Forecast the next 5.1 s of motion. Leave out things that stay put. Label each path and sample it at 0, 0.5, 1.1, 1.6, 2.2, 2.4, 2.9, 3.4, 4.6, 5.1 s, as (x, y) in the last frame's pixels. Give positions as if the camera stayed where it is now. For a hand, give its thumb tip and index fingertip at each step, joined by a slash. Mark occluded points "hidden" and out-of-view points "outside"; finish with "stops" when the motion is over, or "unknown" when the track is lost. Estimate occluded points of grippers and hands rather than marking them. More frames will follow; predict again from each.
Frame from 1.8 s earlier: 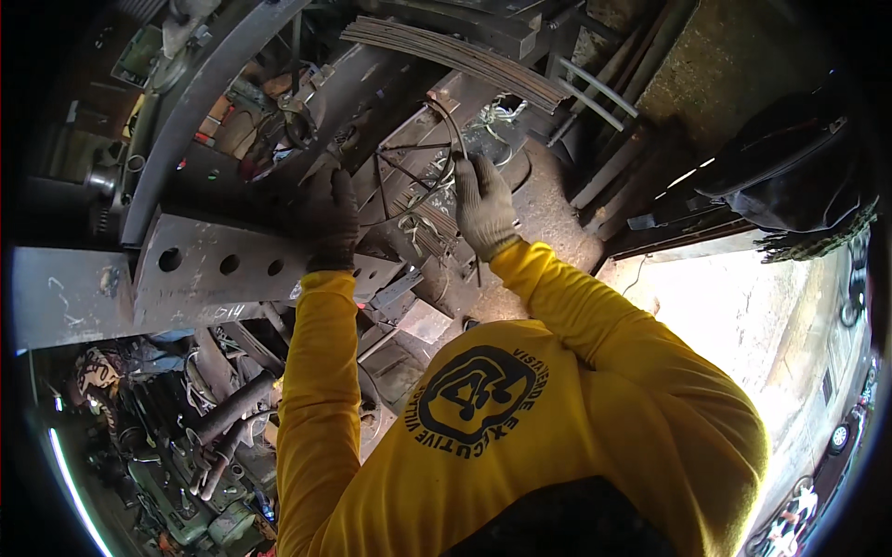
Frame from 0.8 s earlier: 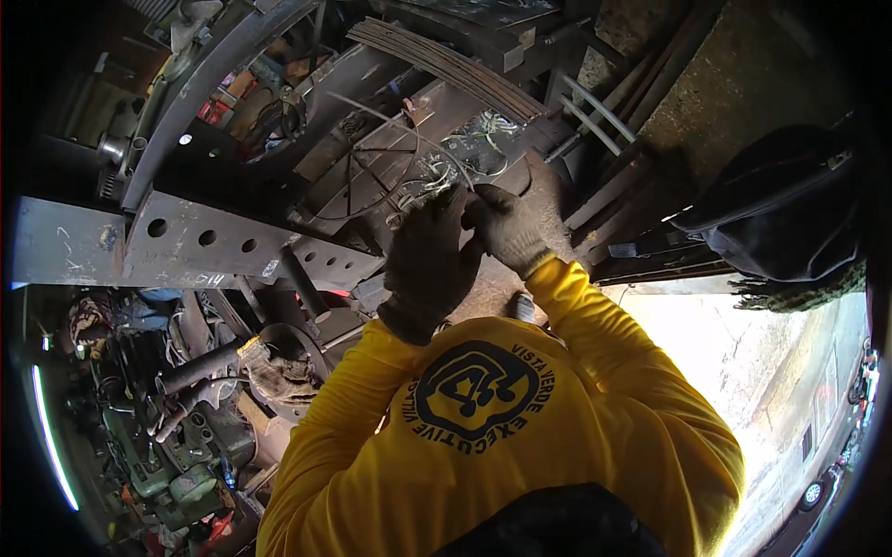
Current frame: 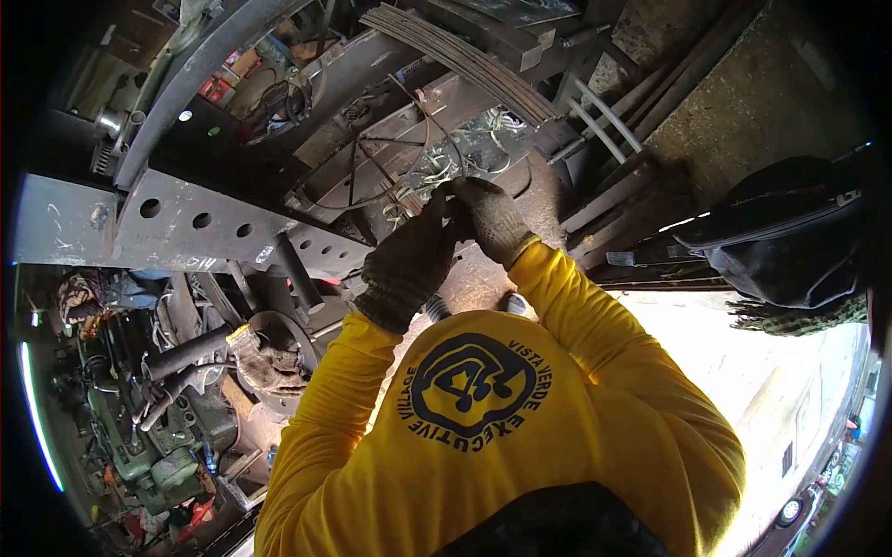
thin metal rod: (459, 156) (459, 153) (459, 152) (458, 151) (451, 144) (445, 142) (442, 134) (434, 139) (429, 142) (430, 134)
left hand: (456, 225)/(445, 188) (459, 234)/(455, 213) (457, 233)/(454, 214) (456, 234)/(454, 207) (445, 237)/(450, 198) (412, 235)/(427, 201) (414, 220)/(421, 190) (400, 210)/(398, 196) (401, 197)/(407, 174) (410, 193)/(406, 184)
right hand: (459, 180)/(442, 191) (467, 178)/(448, 193) (466, 177)/(446, 191) (470, 173)/(448, 189) (470, 117)/(408, 137) (470, 121)/(413, 130) (465, 113)/(408, 132) (462, 124)/(414, 139) (441, 140)/(414, 141) (440, 136)/(416, 141)

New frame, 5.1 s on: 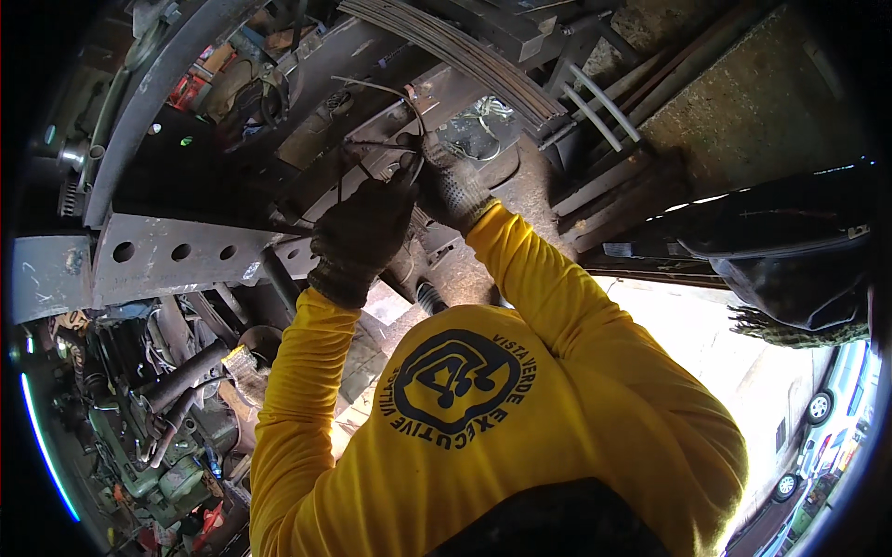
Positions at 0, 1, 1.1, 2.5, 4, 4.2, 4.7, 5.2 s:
thin metal rod: (422, 134) (419, 123) (419, 122) (242, 288) (294, 382) (302, 379) hidden hidden
left hand: (404, 200)/(398, 190) (412, 189)/(407, 177) (413, 191)/(408, 178) (268, 318)/(270, 292) (301, 371)/(294, 366) (302, 366)/(300, 367) (364, 373)/(365, 374) (398, 369)/(394, 360)
right hand: (433, 134)/(407, 141) (419, 138)/(397, 138) (418, 139)/(395, 138) (341, 150)/(329, 139) (404, 128)/(399, 108) (414, 128)/(402, 108) (378, 157)/(376, 131) (379, 219)/(367, 199)

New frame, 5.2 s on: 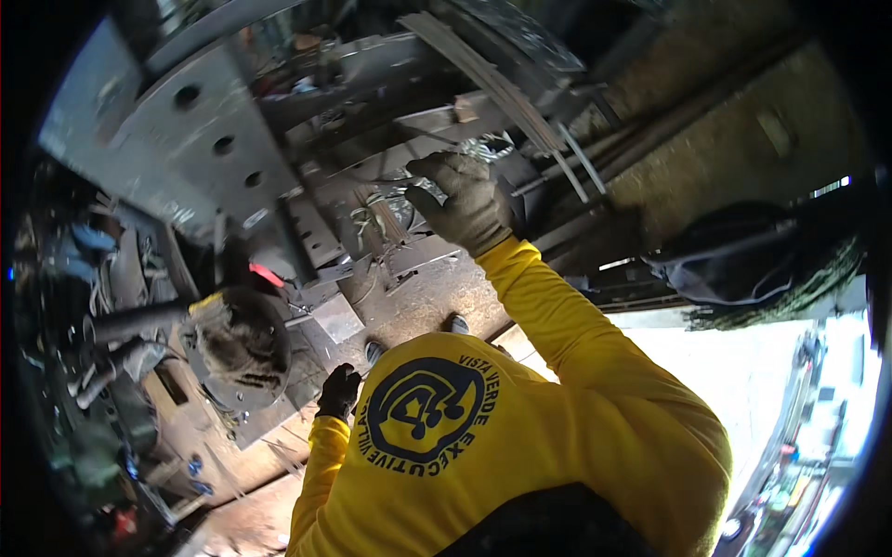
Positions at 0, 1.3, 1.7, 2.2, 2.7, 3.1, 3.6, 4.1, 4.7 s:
thin metal rod: hidden (498, 96) (489, 106) (491, 144) (491, 154) (490, 156) (494, 165) (499, 177) (508, 187)
left hand: (356, 375)/(351, 368) (384, 129)/(378, 116) stops
right hand: (418, 191)/(418, 167) (544, 141)/(546, 139) (542, 175)/(530, 186) (556, 254)/(544, 254) (562, 266)/(550, 269) (570, 262)/(545, 273) (531, 202)/(505, 214) (501, 177)/(489, 178) (522, 203)/(508, 193)

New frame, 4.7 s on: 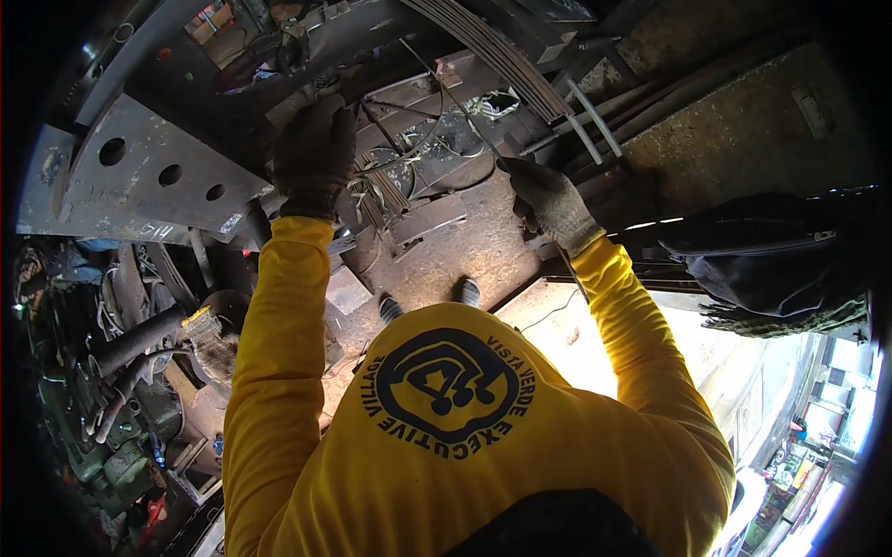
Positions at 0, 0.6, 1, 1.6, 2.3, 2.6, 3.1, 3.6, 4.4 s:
thin metal rod: (500, 159) (498, 161) (497, 161) (497, 157) (497, 157) (492, 154) (466, 168) (455, 162) (432, 144)
right hand: (516, 178)/(501, 165) (511, 179)/(496, 168) (508, 179)/(494, 169) (509, 175)/(494, 165) (509, 174)/(494, 166) (518, 157)/(491, 163) (484, 167)/(448, 172) (446, 168)/(433, 162) (431, 147)/(416, 142)

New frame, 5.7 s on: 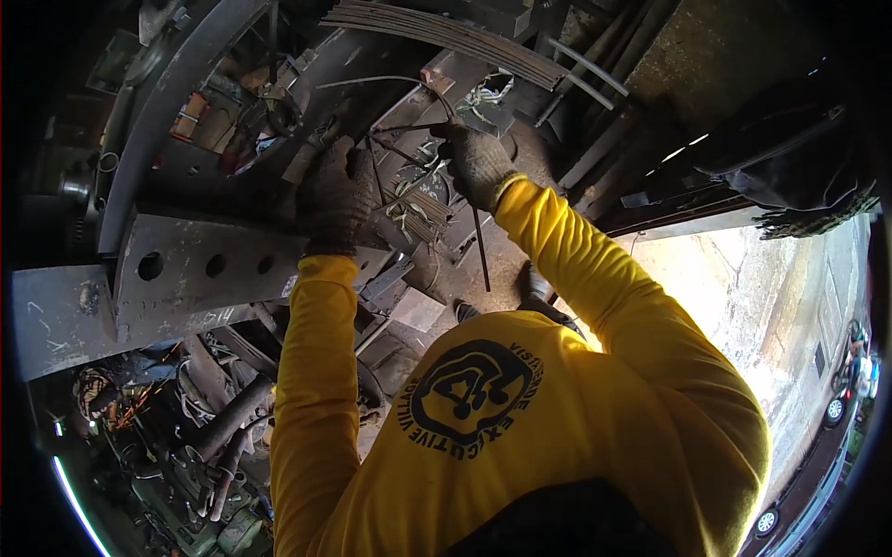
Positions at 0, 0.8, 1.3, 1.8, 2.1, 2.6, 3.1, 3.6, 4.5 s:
thin metal rod: (454, 125) (448, 120) (453, 115) (445, 106) (449, 110) (441, 98) (440, 94) (449, 120) (489, 122)
left hand: (364, 155)/(348, 139) (364, 163)/(352, 152) (361, 158)/(349, 143) (358, 157)/(349, 140) (367, 156)/(354, 144) (358, 158)/(350, 137) (367, 153)/(353, 141) (428, 159)/(415, 137) (515, 229)/(496, 185)
right hand: (453, 158)/(438, 136) (457, 125)/(424, 139) (453, 153)/(437, 156) (454, 144)/(439, 154) (454, 138)/(421, 153) (450, 126)/(425, 142) (450, 122)/(421, 146) (459, 179)/(458, 165) (500, 157)/(488, 168)

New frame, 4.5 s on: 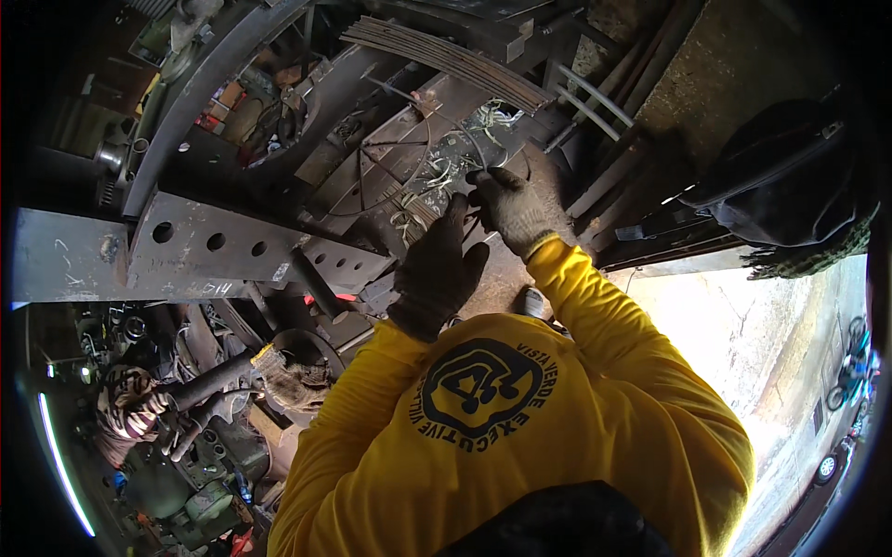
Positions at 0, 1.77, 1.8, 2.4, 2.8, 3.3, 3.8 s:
thin metal rod: (471, 142) (458, 146) (459, 148) (439, 146) (444, 139) (439, 137) (428, 131)
left hand: (480, 243)/(467, 201) (438, 234)/(434, 215) (436, 235)/(433, 216) (395, 227)/(393, 210) (424, 212)/(419, 198) (402, 209)/(400, 191) (409, 201)/(404, 197)
right hand: (476, 176)/(467, 185) (466, 117)/(419, 135) (467, 117)/(419, 134) (447, 125)/(403, 131) (449, 111)/(416, 112) (454, 119)/(423, 132) (437, 109)/(405, 119)

